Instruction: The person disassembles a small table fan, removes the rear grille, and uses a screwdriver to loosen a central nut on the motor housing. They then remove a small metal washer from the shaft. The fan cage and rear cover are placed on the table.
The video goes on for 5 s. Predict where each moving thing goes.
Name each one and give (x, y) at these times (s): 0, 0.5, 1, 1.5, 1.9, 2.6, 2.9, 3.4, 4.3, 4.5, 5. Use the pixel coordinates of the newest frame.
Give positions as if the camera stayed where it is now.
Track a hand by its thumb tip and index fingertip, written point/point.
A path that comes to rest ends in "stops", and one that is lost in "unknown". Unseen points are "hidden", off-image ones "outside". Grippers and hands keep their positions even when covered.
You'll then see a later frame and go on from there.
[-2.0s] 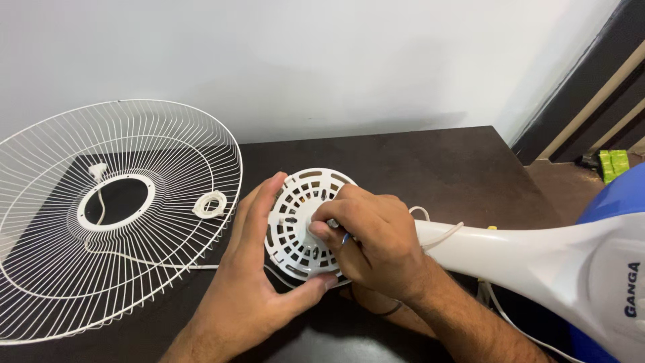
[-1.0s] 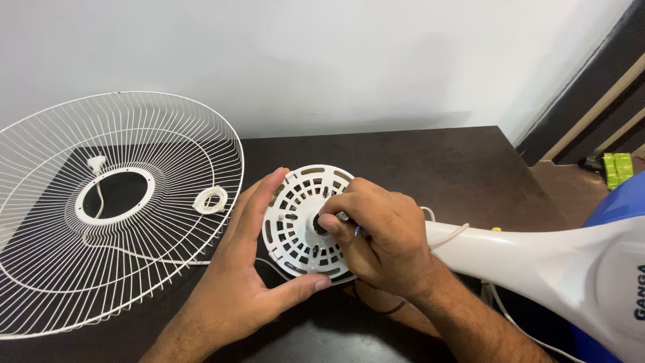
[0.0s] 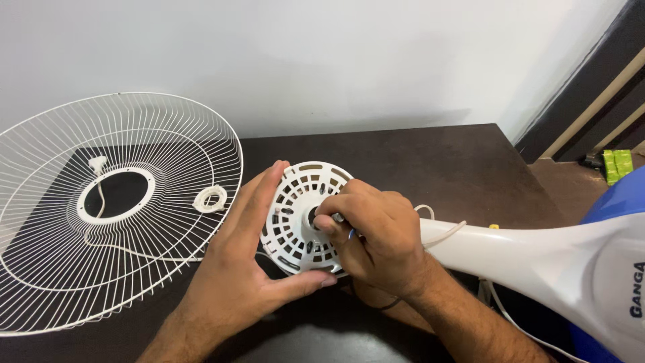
white round slotted motor cover: (314, 219) (315, 223) (318, 216) (315, 223) (314, 235) (300, 236) (303, 234) (311, 236) (307, 220) (309, 217) (312, 219)
small blue-handled screwdriver: (351, 233) (354, 231) (354, 236) (351, 220) (345, 222) (340, 250) (337, 246) (331, 243) (339, 229) (340, 228) (347, 223)
left hand: (329, 287)/(280, 169) (330, 295)/(271, 170) (332, 283)/(297, 167) (320, 287)/(299, 162) (320, 294)/(303, 169) (311, 301)/(284, 173) (316, 295)/(272, 163) (334, 292)/(277, 172) (322, 281)/(269, 167) stops
right hand: (312, 223)/(326, 218) (318, 216)/(328, 211) (316, 221)/(327, 216) (318, 214)/(327, 214) (321, 230)/(330, 227) (322, 258)/(316, 245) (328, 253)/(312, 241) (319, 244)/(314, 234) (309, 208)/(319, 212) (307, 205)/(319, 208) (316, 201)/(324, 205)

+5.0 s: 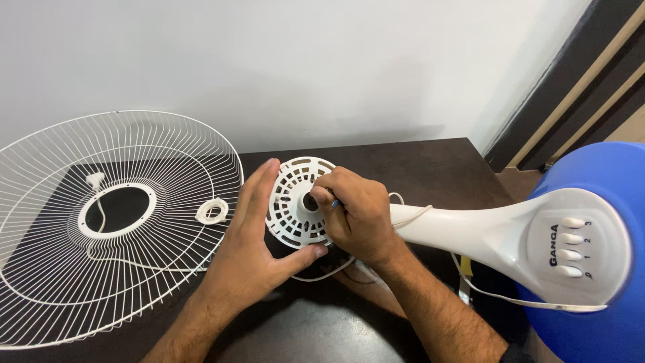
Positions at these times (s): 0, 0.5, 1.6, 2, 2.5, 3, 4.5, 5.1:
small blue-handled screwdriver: (336, 203) (336, 202) (337, 207) (337, 206) (336, 206) (338, 206) (334, 190) (339, 202)
left hand: (320, 254)/(273, 162) (343, 306)/(343, 291) (367, 289)/(362, 288) (373, 289)/(367, 284) (382, 280)/(378, 276) (385, 302)/(383, 299) (303, 186)/(301, 182) (298, 228)/(288, 216)
right hand: (311, 187)/(317, 190) (312, 186)/(320, 191) (311, 193)/(318, 197) (309, 192)/(316, 195) (310, 192)/(315, 194) (311, 191)/(318, 194) (316, 181)/(320, 172) (314, 187)/(319, 191)

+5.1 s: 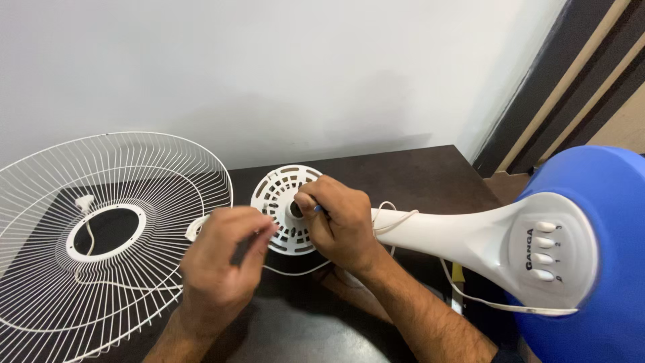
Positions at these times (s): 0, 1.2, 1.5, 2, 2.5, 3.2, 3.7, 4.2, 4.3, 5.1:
small blue-handled screwdriver: (317, 208) (319, 199) (321, 199) (318, 200) (319, 199) (327, 198) (324, 197) (320, 207) stops
small metal screw: (276, 226) hidden hidden hidden (294, 220) (289, 227) (296, 226) hidden hidden hidden
left hand: (280, 234)/(269, 222) (301, 235)/(298, 226) (292, 243)/(299, 230) (300, 235)/(297, 225) (290, 232)/(289, 222) (287, 239)/(283, 227) (294, 238)/(290, 227) (258, 215)/(255, 208) (262, 194)/(261, 188) (272, 176)/(270, 172)

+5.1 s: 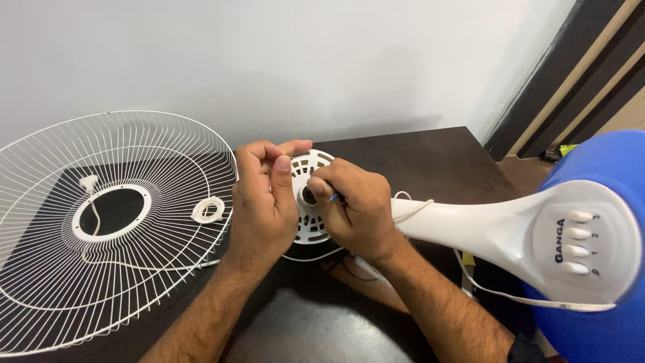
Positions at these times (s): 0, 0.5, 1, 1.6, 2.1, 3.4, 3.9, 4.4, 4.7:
small metal screw: hidden hidden hidden hidden hidden (284, 223) (309, 214) stops
left hand: (284, 160)/(283, 155) (283, 155)/(280, 153) (277, 154)/(277, 151) (279, 149)/(278, 147) (276, 146)/(277, 147) (286, 231)/(278, 225) (303, 226)/(297, 218) (303, 224)/(296, 215) (301, 218)/(300, 213)

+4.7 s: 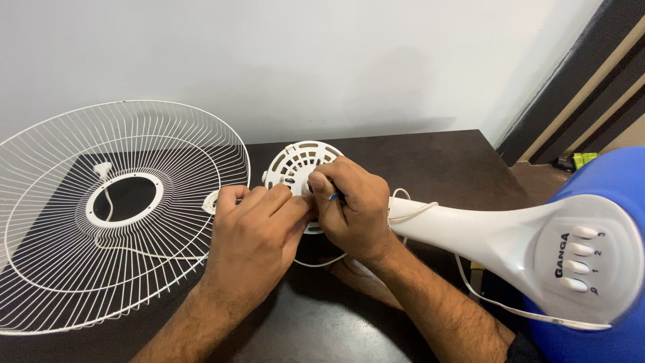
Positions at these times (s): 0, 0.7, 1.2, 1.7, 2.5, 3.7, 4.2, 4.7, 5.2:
left hand: (306, 215)/(306, 209) (310, 227)/(301, 213) (308, 223)/(304, 214) (313, 226)/(306, 210) (308, 223)/(308, 206) (311, 219)/(305, 202) (310, 218)/(306, 207) (312, 224)/(306, 203) (318, 230)/(307, 201)

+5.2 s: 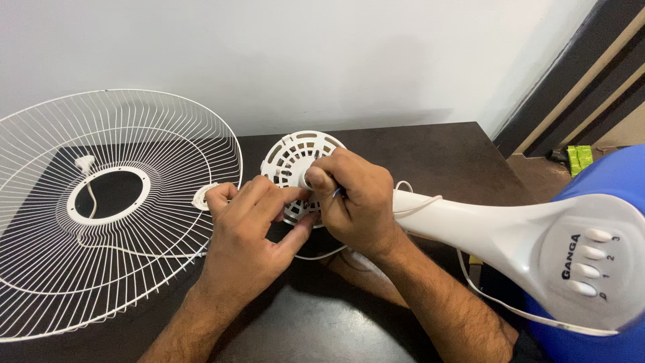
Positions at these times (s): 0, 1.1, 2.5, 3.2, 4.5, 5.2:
small blue-handled screwdriver: (337, 192) (342, 184) (342, 183) stops
left hand: (316, 228)/(304, 198) (307, 211)/(305, 201) (311, 217)/(305, 199) (310, 209)/(310, 198) (311, 213)/(300, 189) (306, 206)/(305, 199)
right hand: (309, 171)/(315, 178) (312, 163)/(317, 171) (311, 162)/(316, 171) (312, 160)/(317, 170) (312, 158)/(318, 167) (312, 158)/(316, 164)

